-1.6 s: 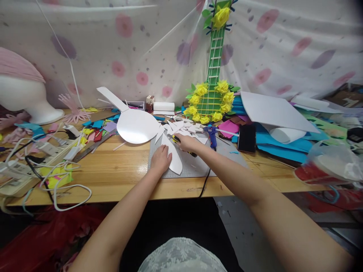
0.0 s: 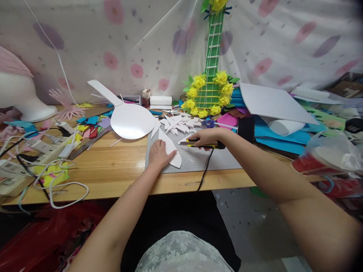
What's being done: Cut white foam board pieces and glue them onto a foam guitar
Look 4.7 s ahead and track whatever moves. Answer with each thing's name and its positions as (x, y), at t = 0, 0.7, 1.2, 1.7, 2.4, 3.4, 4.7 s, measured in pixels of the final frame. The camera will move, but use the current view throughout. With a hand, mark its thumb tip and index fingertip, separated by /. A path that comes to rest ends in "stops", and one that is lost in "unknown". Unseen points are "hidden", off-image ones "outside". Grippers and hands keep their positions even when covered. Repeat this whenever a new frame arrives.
yellow and black utility knife: (197, 143) (178, 132) (186, 114) (168, 138) (158, 140) (194, 144) (177, 126)
leaf-shaped white foam piece: (171, 150) (163, 141) (147, 144) (154, 146) (152, 146) (157, 146) (148, 136)
left hand: (175, 151)/(167, 144) (167, 148)/(167, 128) (156, 153)/(165, 135) (158, 151)/(159, 149) (158, 152)/(160, 150) (158, 151)/(159, 150) (151, 135)/(151, 134)
right hand: (194, 149)/(187, 142) (171, 131)/(173, 126) (180, 117)/(185, 110) (167, 141)/(162, 137) (158, 142)/(153, 139) (193, 148)/(186, 144) (169, 131)/(173, 122)

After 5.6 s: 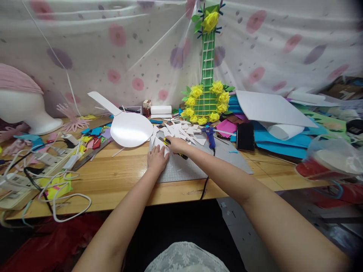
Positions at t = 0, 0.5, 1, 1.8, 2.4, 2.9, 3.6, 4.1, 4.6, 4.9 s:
yellow and black utility knife: (174, 147) (164, 139) (164, 140) (195, 155) (174, 149) (173, 154) (185, 151) (176, 148) (179, 142) (186, 124)
leaf-shaped white foam piece: (159, 145) (166, 150) (167, 153) (166, 151) (162, 150) (160, 151) (162, 148) (165, 143) (166, 145) (164, 150)
left hand: (168, 154)/(165, 148) (168, 159)/(170, 150) (171, 161)/(169, 151) (171, 160)/(168, 151) (163, 158)/(165, 157) (163, 158)/(165, 157) (166, 155)/(159, 147) (168, 151)/(162, 141) (168, 153)/(164, 143) (162, 158)/(165, 145)
right hand: (168, 146)/(165, 140) (166, 143)/(164, 139) (165, 148)/(165, 142) (191, 159)/(184, 156) (169, 148)/(166, 143) (171, 155)/(167, 149) (177, 151)/(176, 146) (168, 139)/(167, 140) (171, 137)/(174, 136) (182, 127)/(185, 121)

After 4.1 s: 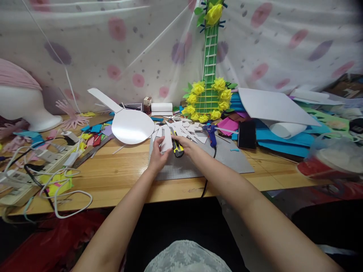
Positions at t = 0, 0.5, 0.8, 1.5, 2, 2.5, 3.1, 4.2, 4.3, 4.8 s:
yellow and black utility knife: (177, 146) (181, 139) (188, 121) (166, 143) (186, 147) (171, 140) (169, 144) (185, 146) (182, 145) (176, 139)
leaf-shaped white foam piece: (166, 141) (167, 142) (165, 147) (162, 149) (167, 150) (168, 149) (163, 147) stops
left hand: (170, 149)/(163, 138) (170, 151)/(166, 140) (163, 155)/(167, 143) (162, 153)/(164, 153) (160, 152)/(161, 154) (168, 153)/(168, 152) (164, 150)/(166, 151) (169, 152)/(164, 142) stops
right hand: (170, 136)/(169, 138) (172, 134)/(175, 134) (183, 125)/(186, 118) (166, 146)/(162, 142) (186, 151)/(180, 146) (172, 143)/(168, 139) (170, 145)/(168, 143) (178, 148)/(177, 136) (174, 146)/(174, 135) (172, 142)/(171, 133)

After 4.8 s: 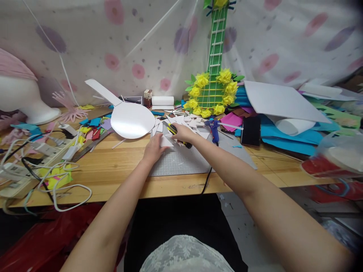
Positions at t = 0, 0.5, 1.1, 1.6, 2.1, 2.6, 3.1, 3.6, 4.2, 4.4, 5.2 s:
yellow and black utility knife: (177, 134) (178, 124) (161, 135) (161, 137) (184, 147) (196, 143) (192, 143) (194, 139) (194, 140) (195, 139) (182, 134)
white foam guitar cutout: (130, 119) (130, 119) (130, 119) (130, 119) (130, 119) (130, 119) (130, 119) (131, 118) (139, 122) (140, 132) (145, 134)
leaf-shaped white foam piece: (166, 141) (160, 139) (158, 139) (159, 140) (162, 140) (170, 137) hidden hidden hidden hidden hidden
left hand: (168, 147)/(163, 135) (159, 145)/(157, 136) (158, 143)/(160, 144) (158, 143)/(160, 145) (158, 142)/(159, 145) (168, 146)/(170, 143) (153, 134)/(155, 129) (122, 128)/(120, 125) (133, 137)/(132, 132) (137, 149)/(136, 143) (139, 152)/(139, 144)
right hand: (173, 137)/(171, 127) (178, 128)/(177, 120) (164, 141)/(160, 134) (167, 143)/(163, 142) (180, 152)/(176, 149) (186, 141)/(185, 137) (185, 134)/(185, 133) (188, 132)/(190, 133) (189, 132)/(191, 133) (189, 132)/(191, 133) (180, 138)/(180, 130)

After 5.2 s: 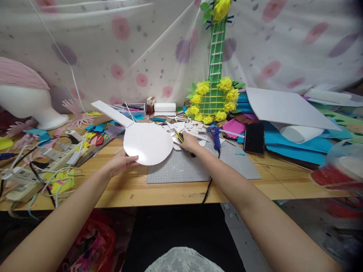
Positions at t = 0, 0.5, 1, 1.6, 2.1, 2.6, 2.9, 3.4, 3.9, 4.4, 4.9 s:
yellow and black utility knife: (183, 141) (184, 133) (182, 145) (199, 140) (201, 146) stops
white foam guitar cutout: (145, 142) (166, 148) (166, 148) (166, 148) (166, 148) (166, 148) (173, 147) (179, 149) (179, 153) stops
blue hot glue gun: (216, 137) (216, 137) (216, 137) (216, 137) (216, 137) (224, 129) (227, 124) (222, 114) (183, 135) (177, 138) (178, 133)
narrow pointed white foam piece: hidden hidden hidden (143, 131) (145, 136) (142, 145) (151, 148) (160, 141) (158, 139) (157, 141) (159, 142)
left hand: (140, 158)/(140, 151) (167, 167)/(159, 174) (167, 143)/(170, 136) (145, 130)/(143, 132) (144, 125)/(149, 128) (139, 135)/(146, 139) (149, 138)/(155, 142) (158, 134)/(161, 136) (156, 131)/(163, 134) (156, 132)/(162, 133) (158, 132)/(164, 138)
right hand: (181, 145)/(182, 137) (179, 135)/(181, 126) (172, 147)/(174, 140) (194, 138)/(200, 130) (216, 138)/(224, 143) (217, 129)/(218, 130) (225, 121)/(222, 125) (214, 113)/(216, 117) (181, 139)/(185, 147) (175, 142)/(182, 148) (176, 136)/(184, 142)

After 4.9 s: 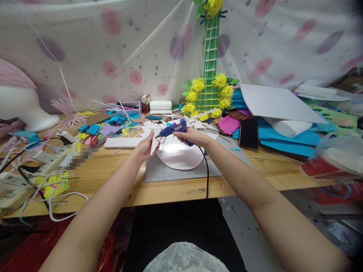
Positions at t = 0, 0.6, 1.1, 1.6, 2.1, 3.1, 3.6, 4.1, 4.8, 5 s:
blue hot glue gun: (175, 130) (180, 125) (174, 138) (177, 131) (192, 127) (223, 131) stops
narrow pointed white foam piece: (155, 141) (157, 141) (156, 141) (156, 139) (150, 136) (171, 130) (169, 131) (170, 132) (166, 132) (166, 132)
left hand: (154, 130)/(160, 136) (155, 132)/(163, 137) (155, 130)/(165, 134) (155, 129)/(163, 131) (147, 124)/(150, 127) (175, 132)/(172, 129) (171, 133)/(168, 130) (171, 135)/(170, 131) (157, 137)/(158, 134) (156, 140)/(159, 136)
right hand: (173, 133)/(181, 140) (178, 129)/(185, 135) (174, 144)/(183, 147) (175, 136)/(183, 142) (192, 129)/(192, 137) (220, 129)/(217, 134) stops

